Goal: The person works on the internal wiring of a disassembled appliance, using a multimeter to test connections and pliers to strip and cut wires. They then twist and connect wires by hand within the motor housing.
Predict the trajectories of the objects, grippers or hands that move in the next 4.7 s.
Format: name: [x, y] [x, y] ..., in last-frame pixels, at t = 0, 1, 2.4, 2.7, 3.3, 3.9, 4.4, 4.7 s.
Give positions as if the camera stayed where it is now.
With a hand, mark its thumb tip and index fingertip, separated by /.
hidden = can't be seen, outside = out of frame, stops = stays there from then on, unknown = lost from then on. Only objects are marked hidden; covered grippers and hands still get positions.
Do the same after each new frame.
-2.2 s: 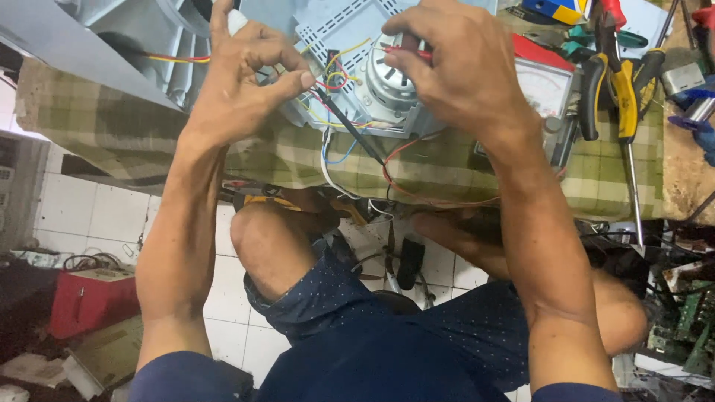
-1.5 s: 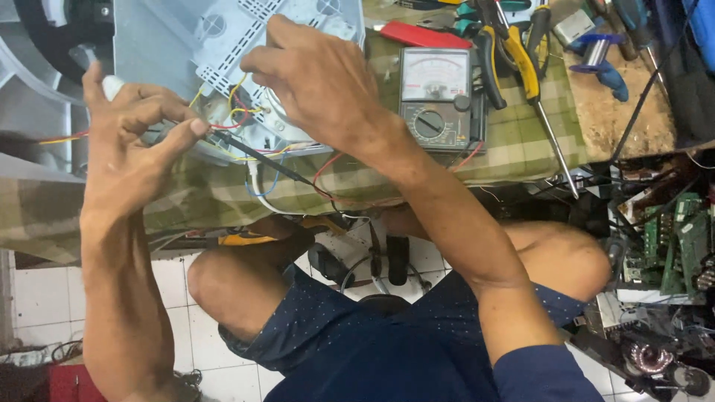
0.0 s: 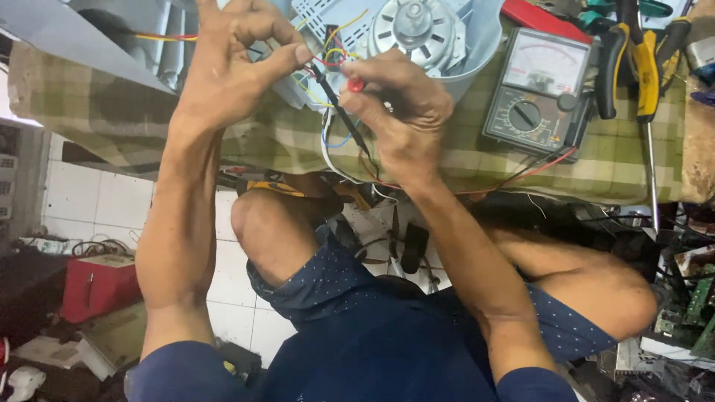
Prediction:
red multimeter probe: [355, 84] [348, 85] [322, 95] [328, 97] [331, 94] [333, 99] [332, 95] [327, 84]
black multimeter probe: [340, 111] [355, 73] [410, 16] [412, 27] hidden hidden outside [345, 126]
right hand: [340, 95]/[350, 69] [344, 96]/[350, 78] [400, 23]/[398, 10] [390, 33]/outside [392, 12]/[371, 3] [397, 2]/outside outside [334, 127]/[326, 112]

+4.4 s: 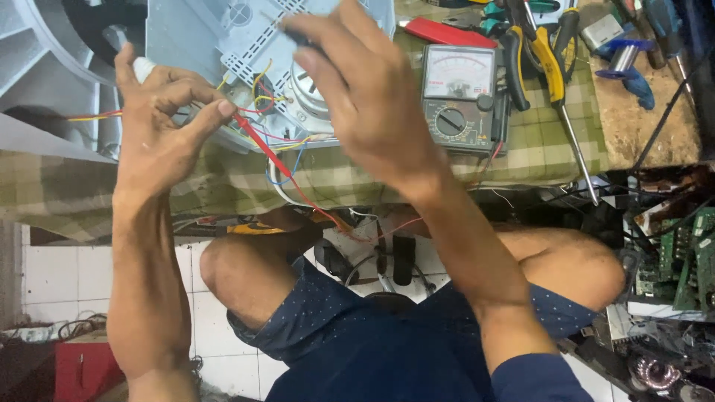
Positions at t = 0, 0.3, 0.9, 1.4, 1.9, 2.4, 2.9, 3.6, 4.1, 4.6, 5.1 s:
red multimeter probe: [260, 143] [254, 134] [274, 116] [262, 109] [363, 46] [316, 60] [284, 69] hidden hidden [299, 163] hidden
black multimeter probe: [304, 40] [275, 170] [265, 144] [251, 134] [268, 157] [277, 147] [286, 147] [288, 149] [279, 143] [268, 144] hidden
thin red wire: [248, 111] [247, 109] [245, 108] [237, 109] [243, 116] [246, 114] [247, 111] [249, 112] [248, 111] [248, 109] [237, 96]
left hand: [232, 105]/[226, 111] [231, 102]/[224, 109] [226, 110]/[228, 106] [224, 109]/[230, 110] [230, 111]/[221, 119] [233, 110]/[224, 115] [233, 107]/[225, 111] [235, 106]/[229, 116] [231, 108]/[222, 109] [230, 103]/[226, 119] [212, 84]/[220, 103]
right hand: [301, 50]/[286, 25] [264, 173]/[255, 160] [252, 154]/[253, 127] [239, 142]/[243, 124] [357, 74]/[354, 7] [297, 86]/[276, 43] [277, 79]/[267, 48] [291, 57]/[287, 59] [291, 57]/[276, 36] [279, 169]/[278, 146] [335, 237]/[332, 240]

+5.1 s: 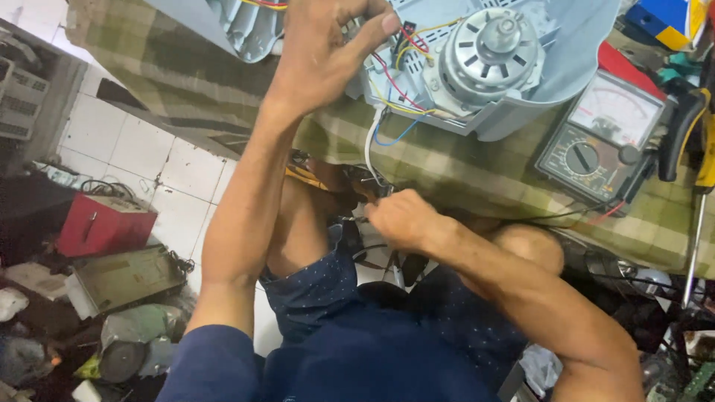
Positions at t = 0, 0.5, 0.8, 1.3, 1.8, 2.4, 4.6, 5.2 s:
thin red wire: [409, 39] [397, 17] [393, 29] [383, 49] [381, 38] stops
left hand: [399, 14]/[386, 39] outside/[376, 16] [369, 11]/[374, 22] [355, 38]/[369, 33] outside [361, 15]/[357, 24] outside [324, 29]/[330, 11]
right hand: [389, 218]/[384, 221] [390, 222]/[384, 225] [395, 219]/[384, 219] [376, 223]/[393, 237] [383, 220]/[385, 232] [375, 209]/[398, 230] [404, 122]/[407, 104] [410, 84]/[406, 85]

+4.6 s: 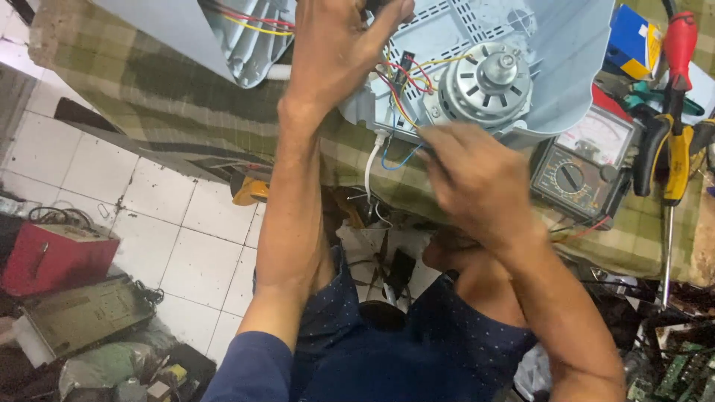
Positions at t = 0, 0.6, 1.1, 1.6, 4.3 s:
left hand: [405, 3]/[390, 6] [357, 62]/[361, 45] [375, 16]/[359, 26] [384, 40]/[364, 29] [405, 14]/[383, 20]
right hand: [424, 149]/[426, 131] [427, 112]/[425, 113] [409, 136]/[409, 133] [434, 123]/[424, 111] [497, 312]/[409, 294]

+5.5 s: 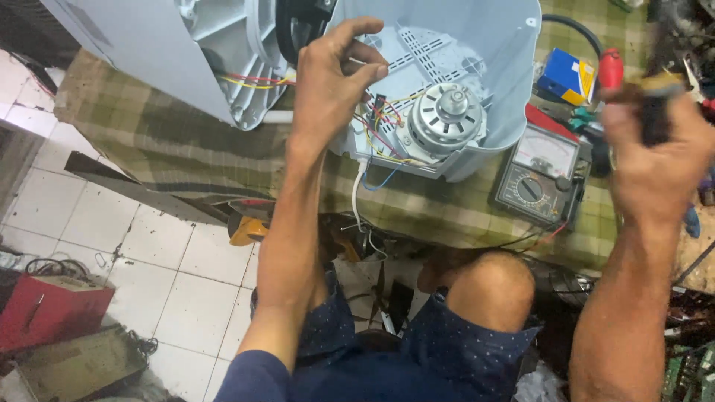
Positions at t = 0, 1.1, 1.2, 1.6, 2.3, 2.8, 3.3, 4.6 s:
yellow and black cutting pliers: [657, 100] [389, 13] [393, 14] [414, 48] [413, 56] [415, 58] stops
thin yellow wire: hidden [373, 60] [372, 58] [347, 51] [345, 49] [346, 51] stops
left hand: [383, 69]/[382, 27] [379, 68]/[373, 62] [375, 66]/[372, 58] [350, 61]/[353, 57] [349, 59]/[348, 56] [348, 62]/[350, 57] [347, 64]/[352, 62] [347, 65]/[352, 63]
right hand: [603, 105]/[620, 95] [375, 42]/[387, 38] [375, 43]/[384, 32] [402, 73]/[411, 51] [405, 82]/[419, 57] [407, 82]/[427, 58] [412, 84]/[433, 60] [407, 87]/[431, 65]

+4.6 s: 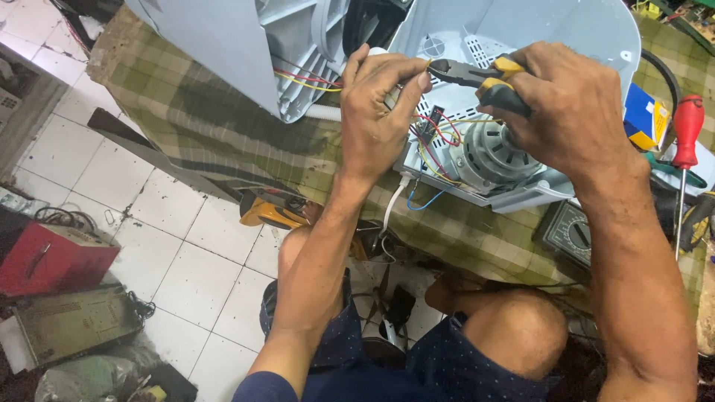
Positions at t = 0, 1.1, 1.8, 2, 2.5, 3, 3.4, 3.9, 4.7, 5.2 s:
left hand: [426, 77]/[430, 74] [425, 78]/[429, 73] [425, 78]/[428, 73] [425, 78]/[428, 75] [425, 78]/[428, 76] [424, 81]/[430, 72] [425, 79]/[423, 76] [423, 79]/[423, 77] [426, 79]/[425, 71] [434, 95]/[420, 60]

